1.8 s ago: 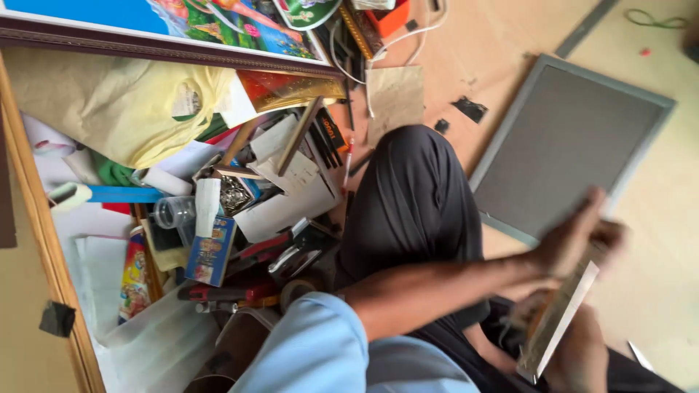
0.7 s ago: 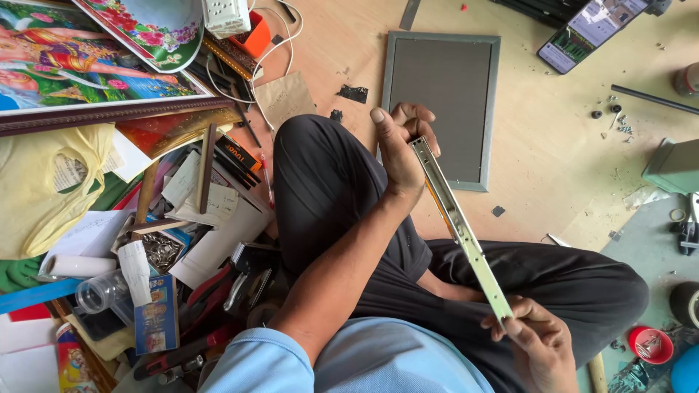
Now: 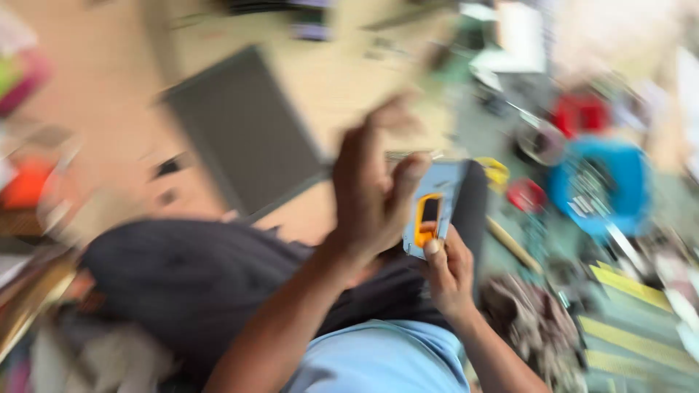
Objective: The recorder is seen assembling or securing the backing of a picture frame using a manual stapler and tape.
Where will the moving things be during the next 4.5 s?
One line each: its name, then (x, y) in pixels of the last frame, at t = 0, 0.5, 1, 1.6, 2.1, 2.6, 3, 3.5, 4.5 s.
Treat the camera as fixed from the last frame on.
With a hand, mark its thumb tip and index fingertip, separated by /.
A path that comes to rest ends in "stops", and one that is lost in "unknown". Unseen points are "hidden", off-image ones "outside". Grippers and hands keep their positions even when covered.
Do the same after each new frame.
metal staple gun with yellow grip: (433, 207) (534, 203) (494, 179) (449, 152) (453, 152) (453, 155) (453, 154) (452, 151) (447, 149)
orange staple box: (113, 303) (113, 303) (113, 303) (113, 303) (113, 303) (116, 297) (118, 292) (116, 285) (107, 264)
left hand: (405, 142)/(407, 116) (82, 196)/(87, 192) (89, 299)/(96, 284) (117, 300)/(101, 287) (93, 315)/(117, 290) (133, 311)/(120, 298) (134, 292)/(103, 287) (149, 305)/(96, 271) (130, 264)/(97, 250)
right hand: (423, 238)/(422, 226) (528, 242)/(502, 249) (460, 182)/(454, 199) (457, 183)/(443, 195) (460, 187)/(443, 196) (461, 189)/(442, 199) (460, 187)/(443, 201) (458, 186)/(442, 198) (454, 183)/(437, 196)

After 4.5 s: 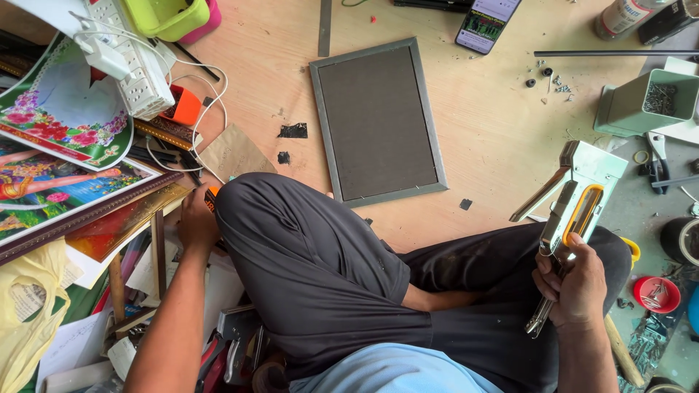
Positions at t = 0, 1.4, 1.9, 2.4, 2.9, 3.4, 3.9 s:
metal staple gun with yellow grip: (582, 199) hidden hidden hidden (570, 197) (573, 192) (571, 190)
left hand: (228, 205)/(207, 184) (190, 214)/(179, 195) (198, 215)/(195, 210) (224, 200)/(203, 199) (235, 194)/(206, 186) (230, 195)/(210, 186) (212, 197)/(208, 197)

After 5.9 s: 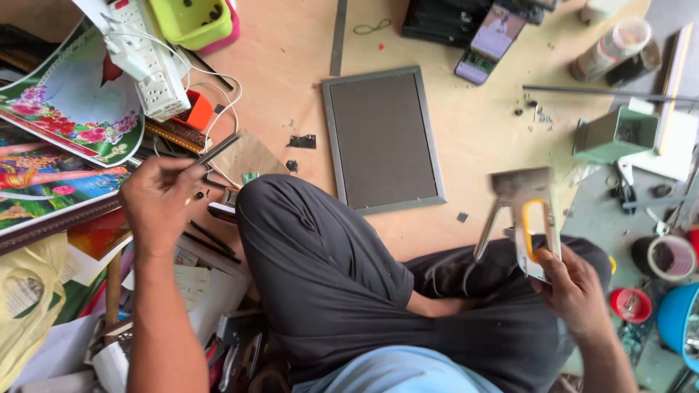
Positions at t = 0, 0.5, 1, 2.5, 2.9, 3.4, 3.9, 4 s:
metal staple gun with yellow grip: (532, 218) (475, 254) (474, 263) (444, 241) (454, 265) (459, 272) (448, 267) (442, 268)
strip of staples: (216, 151) (449, 231) (453, 247) hidden hidden hidden hidden hidden
left hand: (211, 173)/(201, 167) (441, 234)/(452, 222) (440, 253)/(445, 238) (393, 210)/(409, 205) (418, 230)/(424, 225) (434, 259)/(422, 228) (440, 280)/(416, 237) (429, 277)/(405, 236)
right hand: (550, 249)/(535, 256) (506, 279)/(534, 284) (495, 285)/(521, 281) unknown

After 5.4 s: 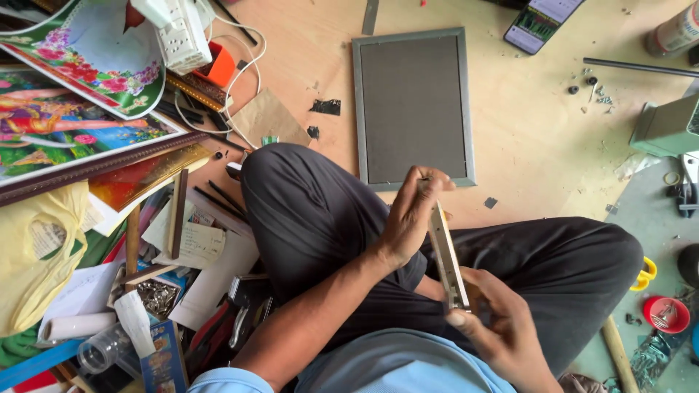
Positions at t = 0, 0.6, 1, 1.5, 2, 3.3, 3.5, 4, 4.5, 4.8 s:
metal staple gun with yellow grip: (447, 251) (465, 204) (538, 145) (495, 143) (493, 146) (495, 92) (493, 88) (502, 88) (491, 96) (502, 119)
left hand: (436, 181)/(446, 186) (478, 114)/(494, 137) (431, 144)/(426, 92) (430, 153)/(421, 81) (430, 154)/(422, 82) (399, 137)/(416, 84) (397, 140)/(417, 88) (399, 137)/(417, 84) stops
right hand: (450, 313)/(453, 273) (487, 205)/(463, 198) (545, 150)/(544, 148) (487, 154)/(505, 157) (487, 159)/(507, 162) (488, 94)/(505, 100) (481, 89)/(498, 94) (487, 92)/(507, 97) (479, 95)/(505, 105) (493, 119)/(518, 125)

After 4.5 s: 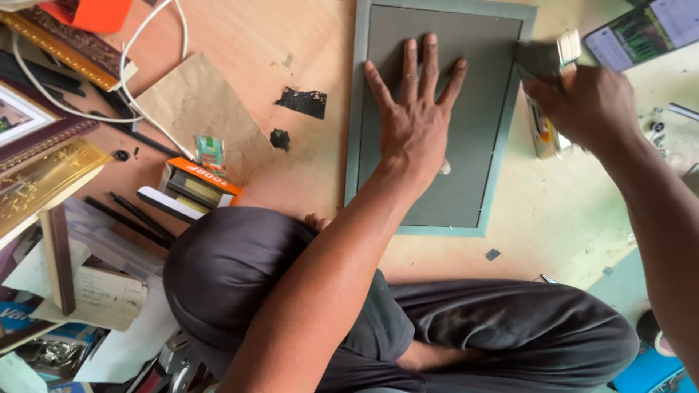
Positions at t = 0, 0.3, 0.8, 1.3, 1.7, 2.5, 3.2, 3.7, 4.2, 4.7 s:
metal staple gun with yellow grip: (549, 87) (553, 128) (555, 123) (553, 116) (559, 103) (522, 219) (427, 244) (559, 233) (550, 225) (516, 273)
gray picture frame with dark backing: (435, 118) (435, 118) (435, 118) (435, 118) (435, 118) (451, 123) (452, 131) (435, 142) (448, 130) (438, 141)
left hand: (412, 129)/(463, 53) (416, 133)/(467, 47) (419, 143)/(471, 45) unknown
right hand: (536, 81)/(562, 105) (544, 128)/(567, 140) (541, 128)/(570, 141) (539, 120)/(570, 142) (531, 112)/(560, 134) (549, 214)/(519, 192) (440, 234)/(416, 229) (563, 229)/(536, 220) (575, 219)/(550, 207) (532, 270)/(497, 250)

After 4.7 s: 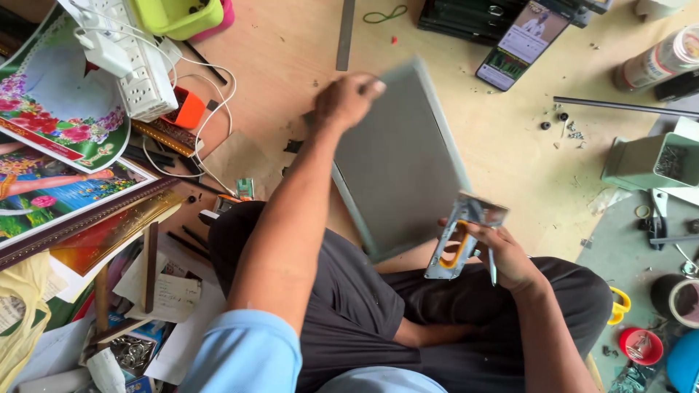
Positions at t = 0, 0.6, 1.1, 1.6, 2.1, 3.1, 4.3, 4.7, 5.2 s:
metal staple gun with yellow grip: (463, 235) (475, 216) (432, 195) (497, 199) (436, 178) (460, 208) (468, 161) (466, 165) (463, 163)
gray picture frame with dark backing: (391, 158) (403, 189) (425, 173) (429, 167) (391, 156) (393, 162) stops
left hand: (374, 84)/(365, 82) (345, 120)/(330, 107) (382, 166)/(348, 150) (401, 176)/(369, 150) (374, 162)/(337, 146) (418, 202)/(415, 130) (412, 184)/(406, 125) (392, 167)/(401, 120) (415, 185)/(401, 119)
right hand: (469, 226)/(447, 222) (491, 203)/(473, 212) (452, 184)/(434, 189) (508, 189)/(493, 189) (457, 164)/(437, 174) (459, 218)/(478, 220) (465, 175)/(493, 188) (458, 177)/(492, 188) (459, 176)/(485, 186)

